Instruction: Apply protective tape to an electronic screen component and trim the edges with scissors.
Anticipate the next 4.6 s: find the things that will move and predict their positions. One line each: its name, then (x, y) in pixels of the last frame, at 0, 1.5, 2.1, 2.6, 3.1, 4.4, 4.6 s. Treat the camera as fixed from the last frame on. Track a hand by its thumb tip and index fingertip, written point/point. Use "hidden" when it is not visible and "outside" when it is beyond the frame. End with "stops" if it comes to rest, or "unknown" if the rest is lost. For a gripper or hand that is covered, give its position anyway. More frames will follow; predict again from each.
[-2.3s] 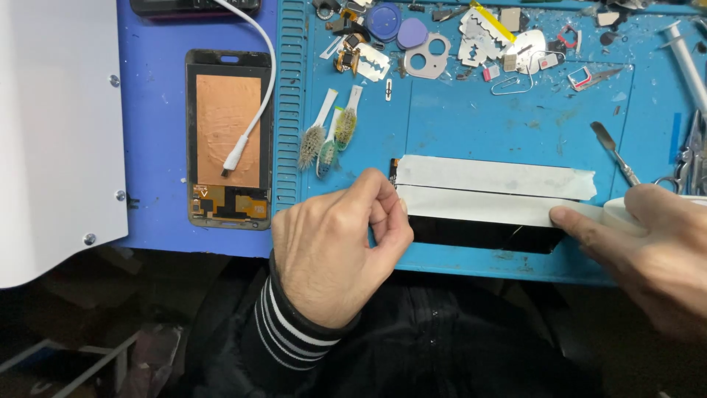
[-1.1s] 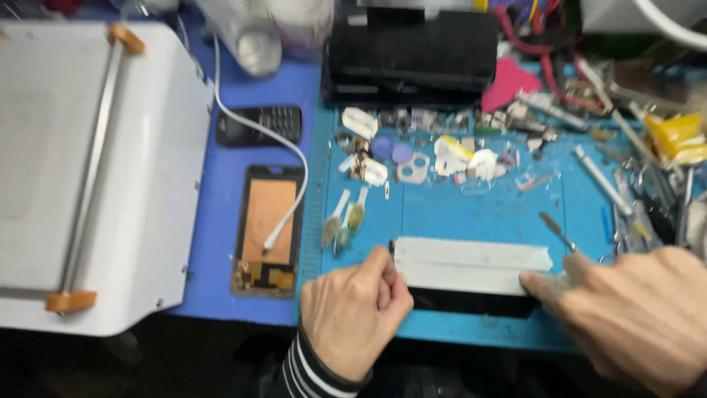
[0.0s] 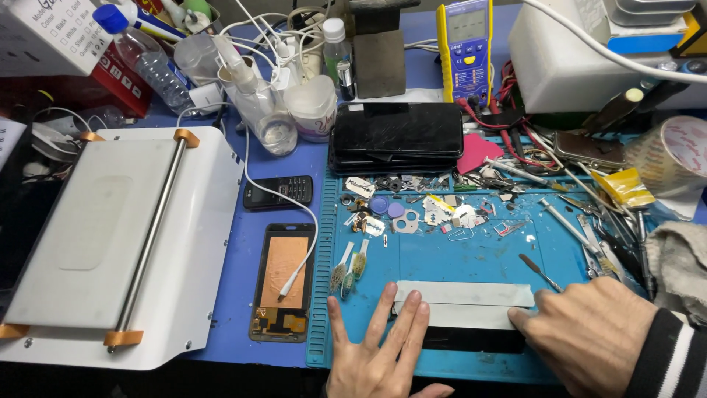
roll of white masking tape: hidden hidden hidden hidden hidden (666, 370) (679, 357)
left hand: (456, 386)/(427, 310) (544, 357)/(530, 308) (567, 394)/(513, 300) (515, 302)/(527, 294) (531, 315)/(530, 312) (525, 311)/(535, 310) (531, 309)/(539, 276)
right hand: (544, 341)/(524, 308) (579, 312)/(595, 320) (564, 296)/(596, 316) (571, 310)/(596, 327) (580, 328)/(570, 311) (589, 379)/(565, 365) (613, 372)/(576, 348)

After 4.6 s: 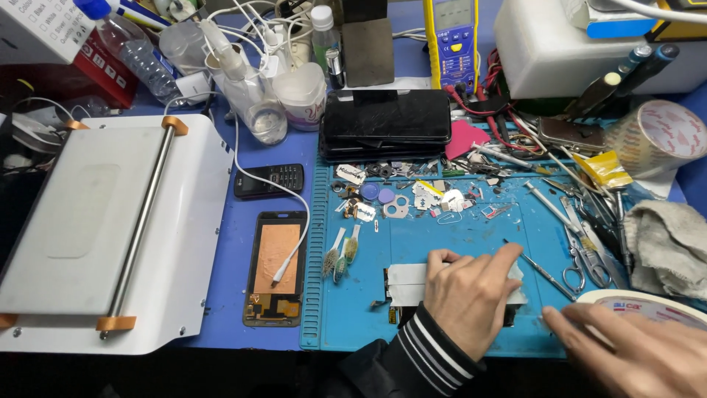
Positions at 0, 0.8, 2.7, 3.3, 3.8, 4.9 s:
roll of white masking tape: (643, 321) (599, 313) (623, 344) (604, 338) (599, 338) (597, 336)
left hand: (508, 279)/(515, 247) (512, 321)/(506, 329) (380, 316)/(376, 315) stops
right hand: (586, 339)/(551, 318) (552, 327)/(527, 298) (616, 358)/(570, 329) (559, 365)/(586, 361) (547, 357)/(600, 375) (550, 358)/(587, 358)

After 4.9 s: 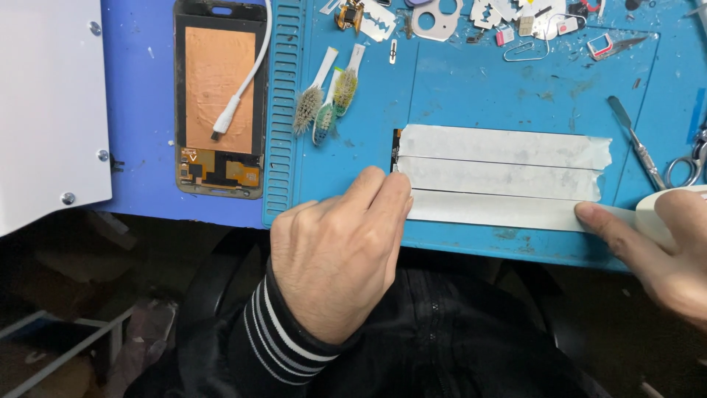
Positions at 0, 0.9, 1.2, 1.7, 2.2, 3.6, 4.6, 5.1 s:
roll of white masking tape: (674, 218) (680, 212) (688, 206) outside outside outside outside outside
left hand: (394, 190)/(388, 192) (390, 188)/(388, 189) (400, 185)/(385, 195) (444, 233)/(439, 213) (443, 230)/(437, 178) (564, 209)/(608, 178) (585, 222)/(628, 189) (645, 297)/(651, 190)
right hand: (590, 229)/(640, 236) (612, 227)/(594, 197) (623, 222)/(587, 190) (621, 208)/(588, 176) (618, 193)/(594, 159) (621, 203)/(614, 164) (646, 194)/(643, 150) (663, 177)/(690, 176)

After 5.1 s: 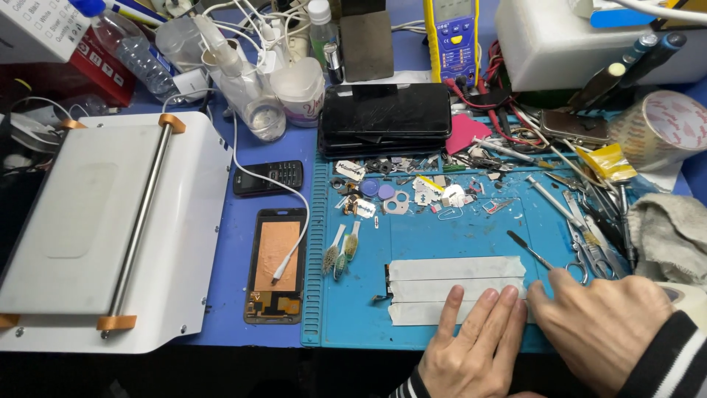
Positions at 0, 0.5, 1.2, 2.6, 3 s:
roll of white masking tape: (679, 304) (685, 309) (678, 319) (639, 306) (629, 300)
left hand: (542, 374)/(521, 302) (557, 376)/(525, 296) (510, 321)/(512, 313) (515, 293)/(520, 294) (518, 293)/(520, 292)
right hand: (555, 303)/(570, 300) (548, 303)/(560, 302) (554, 304)/(563, 309) (549, 305)/(545, 284) (542, 308)/(538, 288)

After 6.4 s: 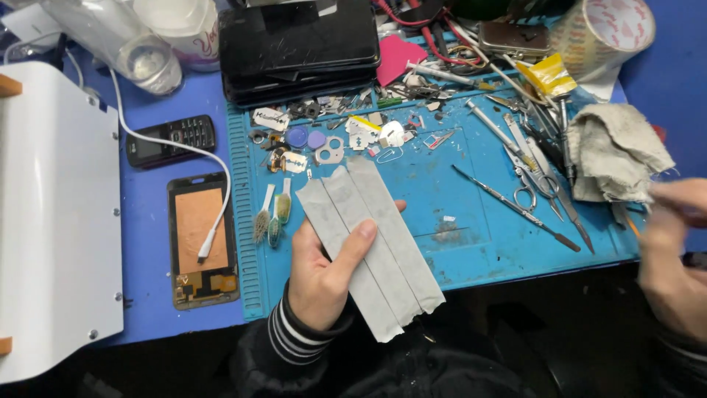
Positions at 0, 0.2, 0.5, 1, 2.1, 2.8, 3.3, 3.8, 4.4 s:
phone screen panel with masking tape: (371, 250) (368, 253) (364, 256) (362, 259) (351, 204) (353, 213) (352, 212) (346, 207) (352, 214)
small metal scissors: (524, 180) (524, 180) (524, 183) hidden (402, 140) (404, 144) (395, 139) (395, 143) (388, 149)
left hand: (371, 231)/(376, 198) (364, 235)/(369, 200) (355, 237)/(369, 203) (351, 236)/(366, 202) (330, 164)/(351, 133) (343, 170)/(359, 147) (343, 170)/(364, 150) (339, 169)/(363, 153) (350, 177)/(367, 163)
right hand: (618, 204)/(630, 168) (549, 186)/(558, 171) (552, 204)/(552, 172) (623, 202)/(610, 178) (412, 170)/(409, 131) (421, 183)/(417, 141) (416, 185)/(410, 144) (416, 188)/(415, 151) (410, 189)/(412, 150)

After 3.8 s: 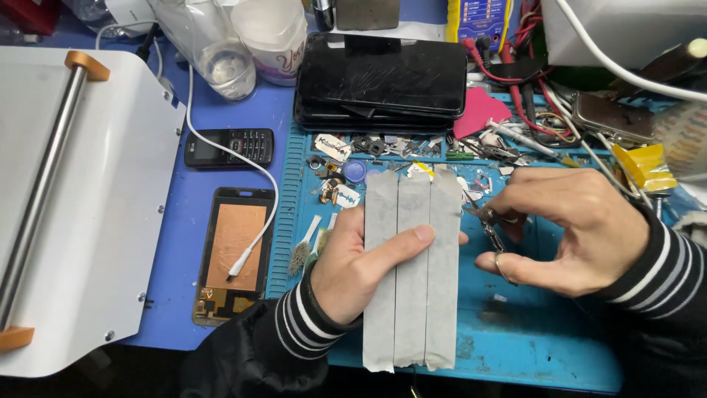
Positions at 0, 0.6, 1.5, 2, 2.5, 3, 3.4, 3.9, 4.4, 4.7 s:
phone screen panel with masking tape: (411, 269) (413, 276) (411, 276) (408, 276) (414, 284) (414, 282) (427, 291) (420, 294) (409, 287) (414, 302)
small metal scissors: (487, 224) (477, 227) (479, 229) (477, 227) (480, 232) (476, 228) (477, 231) (484, 234) (502, 241) (499, 252)
left hand: (421, 237)/(444, 221) (428, 246)/(444, 230) (424, 246)/(442, 232) (423, 248)/(439, 233) (432, 255)/(448, 252) (430, 255)/(442, 250) (441, 265)/(441, 264) (438, 267)/(441, 262) (438, 263)/(437, 241) (446, 276)/(449, 252)
right hand: (489, 264)/(496, 226) (480, 262)/(490, 221) (489, 261)/(492, 229) (492, 260)/(494, 233) (491, 269)/(491, 235) (487, 265)/(490, 238) (485, 271)/(485, 233) (496, 270)/(499, 242) (511, 281)/(523, 257) (514, 294)/(521, 265)

